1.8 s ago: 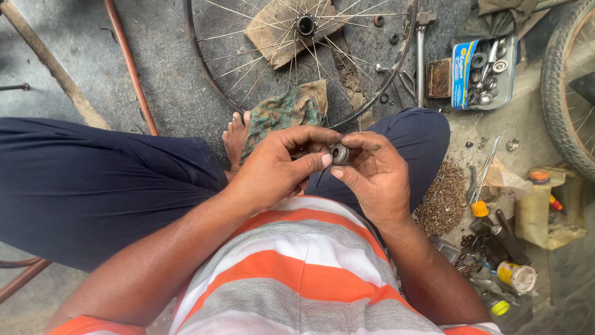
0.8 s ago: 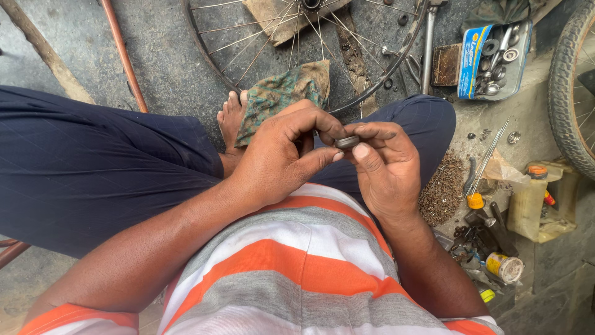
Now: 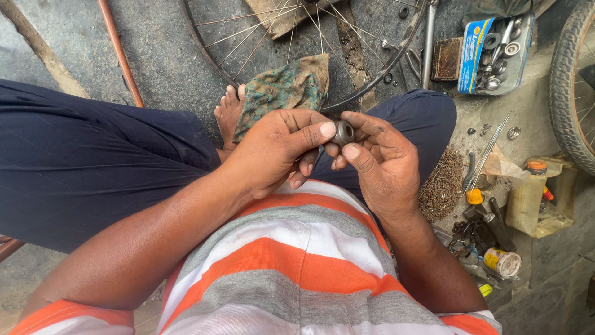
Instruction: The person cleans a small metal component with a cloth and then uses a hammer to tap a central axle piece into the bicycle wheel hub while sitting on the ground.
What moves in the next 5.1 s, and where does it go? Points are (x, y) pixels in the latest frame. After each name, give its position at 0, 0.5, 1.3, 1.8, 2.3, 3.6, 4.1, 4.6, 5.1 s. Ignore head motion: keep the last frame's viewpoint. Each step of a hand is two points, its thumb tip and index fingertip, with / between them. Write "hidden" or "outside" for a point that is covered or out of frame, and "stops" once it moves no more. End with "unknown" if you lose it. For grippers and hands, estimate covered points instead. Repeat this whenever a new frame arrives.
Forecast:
dark metal bearing cup: (342, 132) (343, 130) (342, 130) (343, 127) (343, 129) (327, 134) (329, 129) (317, 130) (315, 15)
left hand: (329, 126)/(332, 142) (326, 122)/(329, 140) (324, 123)/(337, 140) (328, 126)/(334, 126) (326, 128)/(337, 128) (328, 142)/(336, 126) (318, 130)/(325, 115) (310, 131)/(319, 120) (231, 79)/(228, 72)
right hand: (350, 147)/(347, 118) (350, 143)/(349, 118) (337, 142)/(356, 120) (338, 140)/(352, 106) (339, 136)/(389, 93) (344, 165)/(327, 146) (352, 145)/(347, 120) (320, 146)/(317, 114) (309, 20)/outside

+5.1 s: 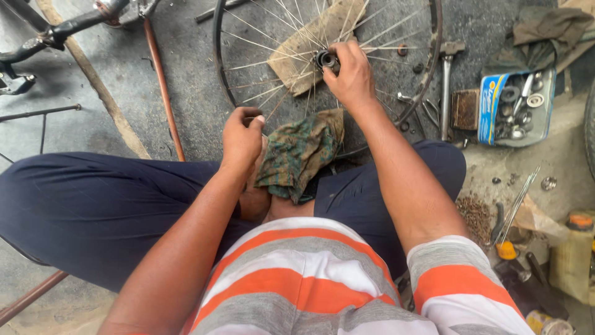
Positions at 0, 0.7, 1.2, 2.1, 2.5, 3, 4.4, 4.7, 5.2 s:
spoked bicycle wheel: (326, 59) (326, 44) (331, 30) (372, 11) (338, 21) (316, 23) (320, 42) stops
dark metal bearing cup: (333, 60) (347, 45) (369, 22) (403, 3) (372, 18) (338, 30) (337, 35) (327, 36) (327, 36)
steel hammer: (446, 82) (446, 82) (446, 82) (446, 82) (446, 82) (446, 82) (446, 82) (446, 82) (445, 61)
left hand: (261, 117)/(259, 111) (238, 107)/(234, 109) (250, 75)/(242, 72) (215, 17)/(199, 28) (253, 63)/(251, 72) (217, 78)/(215, 71) (270, 58)/(272, 44) (290, 74)/(305, 43) (302, 71)/(297, 48)
right hand: (328, 64)/(334, 47) (344, 53)/(351, 36) (373, 29)/(377, 13) (406, 6)/outside (378, 25)/(384, 9) (334, 43)/(341, 24) (337, 53)/(339, 38) (366, 48)/(370, 27) (434, 69)/(451, 61)

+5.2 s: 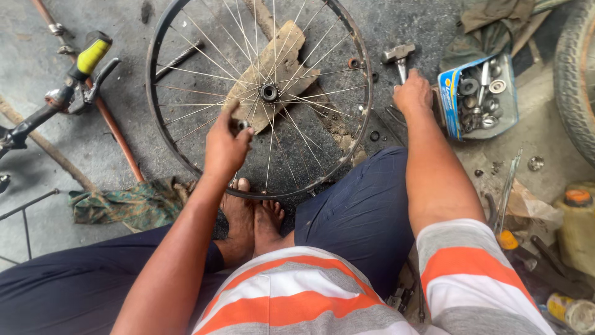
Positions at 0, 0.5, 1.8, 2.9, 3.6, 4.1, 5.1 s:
silver cylindrical metal piece: (243, 126) (259, 100) (263, 108) (232, 104) (256, 110) (258, 110) (226, 112)
steel hammer: (404, 79) (412, 72) (281, 126) (313, 127) (289, 141) (276, 131) (304, 134)
left hand: (249, 131)/(241, 109) (270, 109)/(254, 94) (267, 117)/(254, 94) (241, 114)/(226, 98) (260, 121)/(250, 99) (261, 122)/(256, 100) (231, 122)/(217, 106)
right hand: (397, 88)/(411, 77) (406, 74)/(416, 73) (279, 130)/(290, 117) (305, 119)/(315, 121) (280, 134)/(291, 130) (276, 133)/(287, 128) (295, 130)/(305, 131)

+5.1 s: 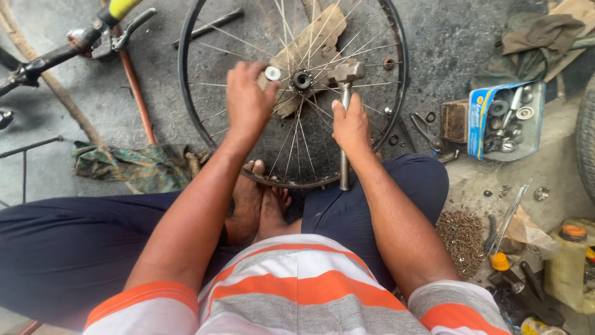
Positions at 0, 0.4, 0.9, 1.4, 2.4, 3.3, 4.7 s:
silver cylindrical metal piece: (271, 73) (303, 78) (298, 76) (299, 77) (296, 77) hidden hidden
steel hammer: (346, 107) (333, 108) (335, 103) (322, 98) (349, 104) (432, 73) (424, 108)
left hand: (275, 84)/(263, 65) (306, 91)/(299, 68) (300, 87)/(296, 67) (298, 87)/(297, 67) (300, 87)/(299, 65) (292, 83)/(290, 73) (286, 81)/(283, 73)
right hand: (334, 103)/(343, 106) (323, 102)/(329, 103) (324, 103)/(335, 99) (316, 104)/(329, 95) (339, 103)/(348, 100) (423, 72)/(437, 62) (396, 70)/(399, 52)

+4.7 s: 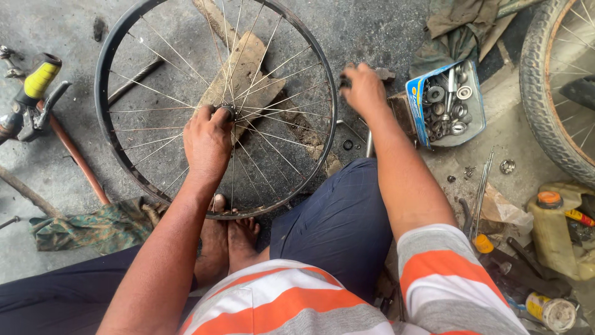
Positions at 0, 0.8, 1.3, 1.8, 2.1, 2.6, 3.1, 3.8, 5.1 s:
silver cylindrical metal piece: hidden hidden (183, 207) hidden hidden hidden hidden hidden (232, 91)
steel hammer: (374, 116) (374, 116) (374, 116) (374, 116) (374, 116) (374, 116) (374, 116) (374, 116) (284, 110)
left hand: (230, 122)/(226, 115) (105, 129)/(88, 114) (160, 226)/(155, 216) (157, 209)/(153, 196) (144, 218)/(138, 206) (138, 224)/(128, 213) (124, 228)/(110, 219) unknown
right hand: (345, 92)/(345, 75) (374, 84)/(380, 70) (400, 126)/(403, 119) (368, 109)/(371, 101) (355, 106)/(356, 97) (354, 105)/(355, 96) (353, 107)/(355, 98) (371, 93)/(376, 90) (273, 107)/(281, 108)

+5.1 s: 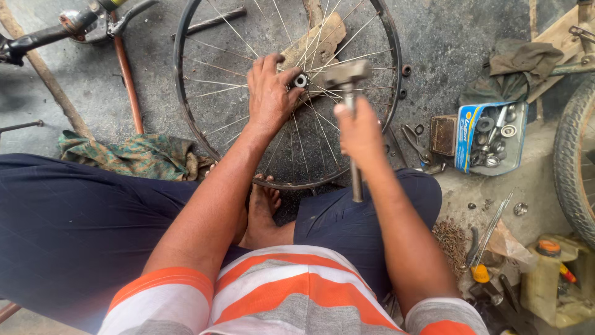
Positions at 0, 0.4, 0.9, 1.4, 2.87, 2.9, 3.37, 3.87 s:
spoked bicycle wheel: (293, 81) (293, 81) (293, 81) (293, 81) (293, 81) (293, 81) (293, 81) (304, 52)
silver cylindrical metal piece: (300, 81) (299, 83) (298, 82) (260, 57) (266, 74) (266, 74) (271, 69) hidden
steel hammer: (351, 110) (324, 103) (354, 98) (342, 117) (367, 98) (375, 97) (416, 102) (430, 67)
left hand: (303, 93)/(300, 73) (301, 95)/(298, 71) (299, 92)/(299, 69) (273, 68)/(265, 55) (262, 66)/(262, 73) (262, 66)/(262, 72) (274, 68)/(266, 70) (267, 29)/(266, 34)
right hand: (340, 105)/(346, 108) (318, 108)/(330, 101) (333, 101)/(344, 85) (332, 110)/(340, 112) (356, 91)/(363, 90) (365, 90)/(372, 87) (411, 91)/(422, 79) (411, 57)/(397, 64)

